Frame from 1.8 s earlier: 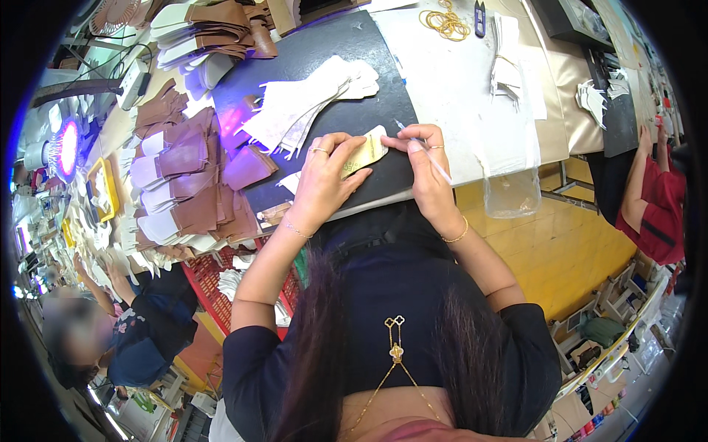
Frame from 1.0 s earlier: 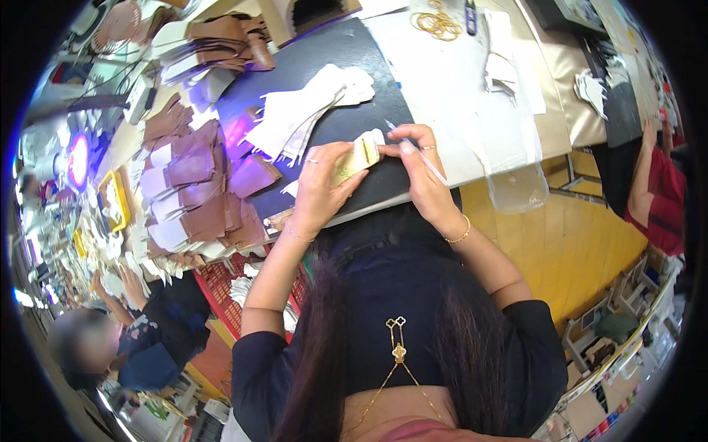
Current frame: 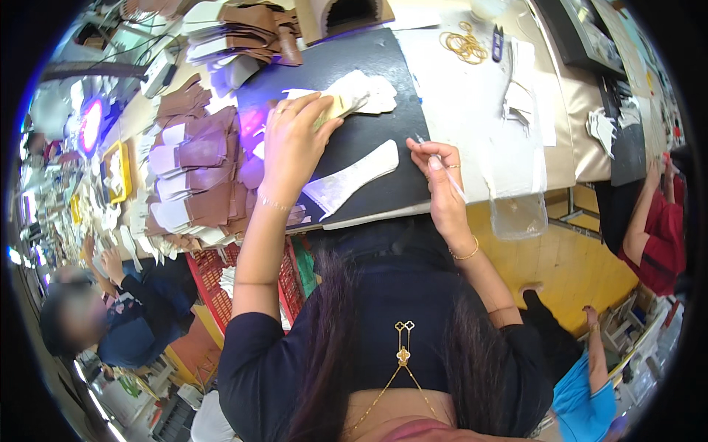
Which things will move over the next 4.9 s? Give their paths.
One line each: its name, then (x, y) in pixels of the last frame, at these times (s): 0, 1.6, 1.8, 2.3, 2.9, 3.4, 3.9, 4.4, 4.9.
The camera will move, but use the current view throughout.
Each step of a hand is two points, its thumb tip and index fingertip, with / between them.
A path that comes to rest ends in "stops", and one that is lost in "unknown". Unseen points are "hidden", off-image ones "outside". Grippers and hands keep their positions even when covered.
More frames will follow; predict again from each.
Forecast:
yellow pattern template: (330, 108) (380, 168) (368, 165) (362, 159) (367, 160) (374, 159) (377, 161) (334, 165) (351, 141)
thin marking pen: (444, 170) (434, 182) (433, 174) (434, 161) (437, 175) (444, 168) (438, 149) (411, 155) (404, 199)
white fabric piece: (350, 180) (350, 180) (387, 159) (382, 153) (388, 150) (383, 155) (378, 160) (373, 164) (356, 182)
left hand: (338, 124)/(328, 102) (383, 181)/(381, 163) (376, 175)/(367, 154) (373, 173)/(353, 131) (380, 176)/(360, 133) (387, 176)/(373, 132) (384, 176)/(375, 140) (349, 180)/(315, 138) (360, 160)/(354, 122)
right hand: (433, 157)/(420, 145) (417, 172)/(412, 168) (417, 160)/(410, 154) (425, 149)/(413, 142) (424, 161)/(415, 150) (433, 158)/(423, 146) (423, 137)/(413, 133) (393, 163)/(391, 136) (394, 189)/(391, 184)

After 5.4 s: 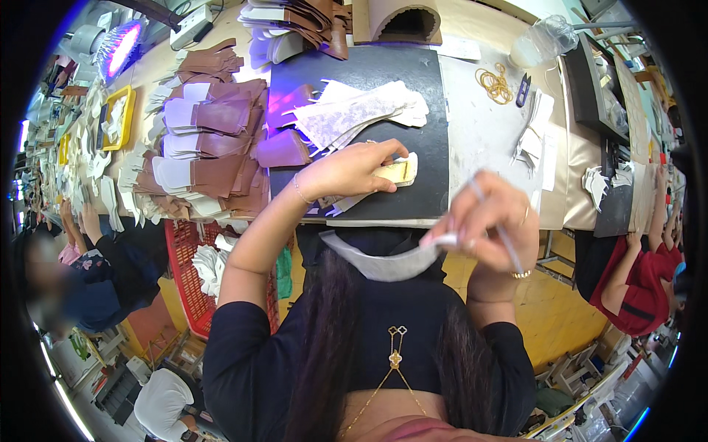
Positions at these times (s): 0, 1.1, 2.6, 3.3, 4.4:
yellow pattern template: (393, 172) (395, 169) (345, 172) (392, 174) (394, 177)
thin marking pen: (498, 225) (467, 191) (431, 187) (456, 193) (446, 193)
white fabric piece: (385, 263) (356, 113) hidden hidden hidden
white fabric piece: hidden (323, 184) (383, 177) (351, 117) hidden
left hand: (393, 191)/(401, 156) (394, 188)/(396, 170) (353, 192)/(342, 153) (385, 191)/(387, 177) (389, 193)/(396, 178)
right hand: (438, 247)/(463, 234) (453, 166)/(453, 147) (421, 170)/(415, 162) (447, 174)/(436, 165) (434, 179)/(431, 174)

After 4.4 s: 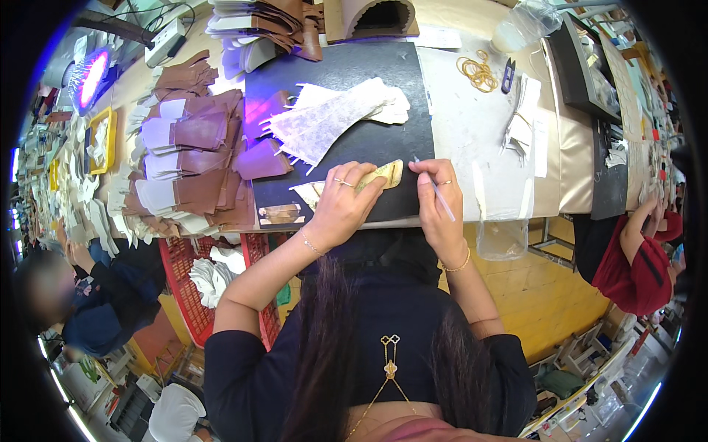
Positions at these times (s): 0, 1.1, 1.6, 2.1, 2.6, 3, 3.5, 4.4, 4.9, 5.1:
yellow pattern template: (379, 177) (349, 180) (238, 135) (357, 102) (384, 168) (385, 168) (388, 168) (363, 232) (407, 206) (381, 206)
thin marking pen: (435, 190) (430, 184) (428, 182) (436, 186) (445, 190) (439, 188) (423, 197) (382, 177) (392, 144) (373, 98)
white fabric piece: (310, 193) (388, 176) (357, 184) (314, 181) (314, 181) (314, 181) (314, 181) (343, 183) (314, 151) (324, 118)
left hand: (376, 194)/(382, 179) (354, 196)/(343, 171) (256, 158)/(227, 119) (353, 123)/(356, 105) (378, 186)/(380, 172) (378, 186)/(382, 171) (380, 186)/(385, 170) (353, 251)/(361, 237) (397, 211)/(407, 194) (379, 181)/(370, 147)
right hand: (421, 177)/(418, 172) (411, 171)/(417, 163) (413, 172)/(415, 162) (431, 168)/(437, 155) (429, 173)/(433, 160) (428, 176)/(427, 163) (409, 178)/(411, 172) (376, 186)/(369, 162) (362, 141)/(359, 134) (355, 108)/(349, 84)

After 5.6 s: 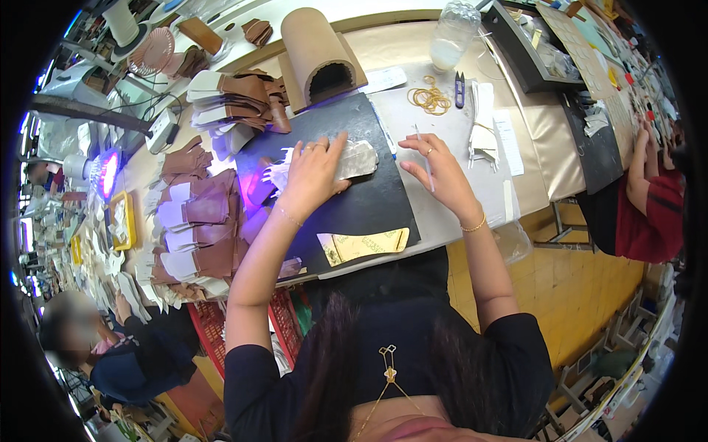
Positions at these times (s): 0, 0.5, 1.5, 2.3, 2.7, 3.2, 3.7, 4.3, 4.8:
thin marking pen: (426, 161) (407, 168) (366, 182) (524, 183) (573, 187) (416, 208) (408, 232) (403, 204) (418, 216)
stack of marked white fabric pieces: (337, 162) (306, 176) (330, 159) (452, 122) (475, 130) stops
bundle of white-grey fabric pieces: (482, 126) (482, 126) (482, 126) (470, 136) (558, 165) (375, 170) (368, 187) (335, 182) (213, 161)
rubber band: hidden hidden hidden hidden hidden (373, 181) (369, 205) (340, 194) (377, 153)
left hand: (345, 179)/(339, 139) (264, 189)/(257, 167) (264, 182)/(257, 157) (427, 140)/(433, 121) (465, 140)/(458, 119) (366, 164)/(380, 159) (358, 187)/(365, 178) (306, 168)/(336, 165) (207, 171)/(212, 145)
right hand: (402, 167)/(402, 143) (328, 176)/(330, 142) (348, 183)/(349, 151) (468, 128)/(486, 120) (555, 164)/(564, 162) (400, 187)/(397, 176) (399, 219)/(397, 212) (373, 219)/(374, 205) (394, 203)/(397, 201)

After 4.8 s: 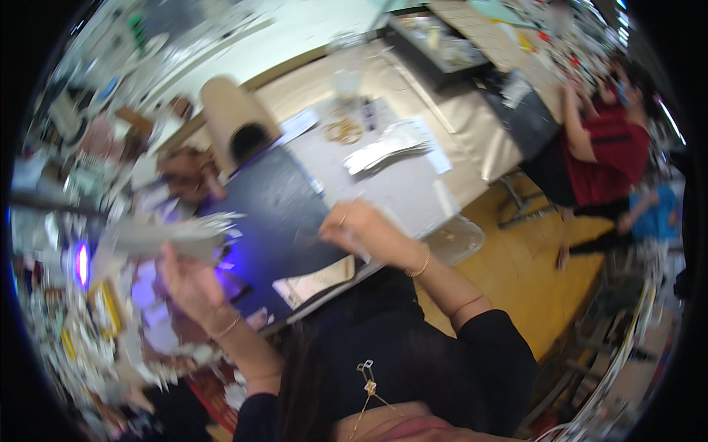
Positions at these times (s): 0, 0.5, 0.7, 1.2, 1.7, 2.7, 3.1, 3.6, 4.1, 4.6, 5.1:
thin marking pen: (354, 242) (339, 188) (334, 224) (333, 222) (351, 221) (311, 230) (361, 205) (297, 237) (318, 252) (259, 203) (300, 278)
bundle of white-grey fabric pieces: (166, 239) (267, 267) (274, 264) (281, 265) (275, 264) (272, 266) (242, 269) (237, 285) (233, 278) (212, 302) (238, 285)
rubber band: (302, 196) (326, 160) stops
white fabric piece: hidden hidden hidden (280, 231) (298, 251) (279, 255) (333, 249) (229, 239) stops
white fabric piece: hidden hidden hidden hidden hidden hidden hidden hidden (285, 271) (248, 248) (248, 248)
left hand: (163, 249)/(162, 225) (266, 257)/(301, 238) (285, 261)/(308, 236) (309, 261)/(304, 237) (293, 271)/(309, 238) (284, 258)/(310, 240) (264, 271)/(283, 252) (275, 289)/(272, 254) (251, 283)/(270, 254) (234, 305)/(240, 275) (252, 285)/(275, 265)
right hand: (329, 237)/(332, 234) (306, 184)/(302, 179) (287, 247)/(306, 215) (291, 251)/(303, 215) (308, 232)/(312, 212) (298, 219)/(285, 200) (330, 193)/(330, 188) (273, 248)/(256, 228) (292, 272)/(284, 260) (240, 229)/(228, 202) (282, 289)/(280, 274)

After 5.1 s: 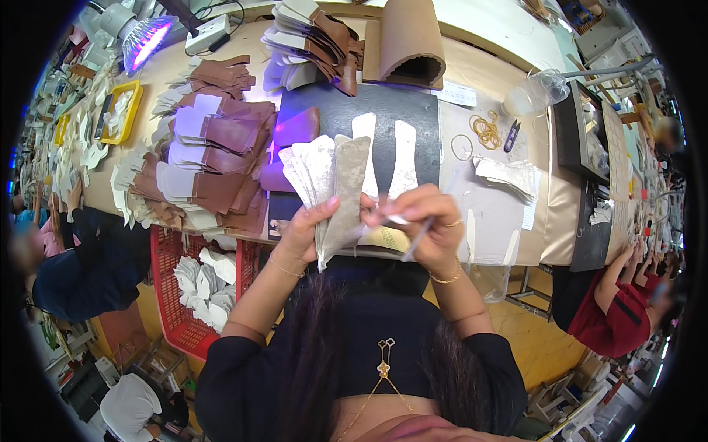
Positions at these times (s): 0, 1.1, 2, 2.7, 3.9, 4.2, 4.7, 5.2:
thin marking pen: (419, 236) (401, 106) (418, 166) (455, 137) (501, 197) (522, 200) (424, 142) hidden
bundle of white-grey fabric pieces: (326, 190) (283, 197) (338, 203) (296, 196) (342, 209) (356, 190) (367, 159) (384, 158)
white fabric piece: hidden hidden hidden hidden (438, 252) (470, 238) (409, 174) (411, 181)
left hand: (333, 198)/(362, 194) (303, 211)/(322, 194) (334, 200)/(375, 193) (298, 191)/(330, 184) (338, 184)/(360, 192) (362, 181)/(374, 179) (369, 150)/(339, 119) (379, 165)/(353, 137)
right hand: (388, 231)/(403, 218) (376, 106)/(380, 101) (392, 161)/(394, 135) (439, 106)/(429, 105) (496, 216)/(481, 196) (522, 194)/(506, 167) (405, 143)/(409, 120) (399, 149)/(420, 125)

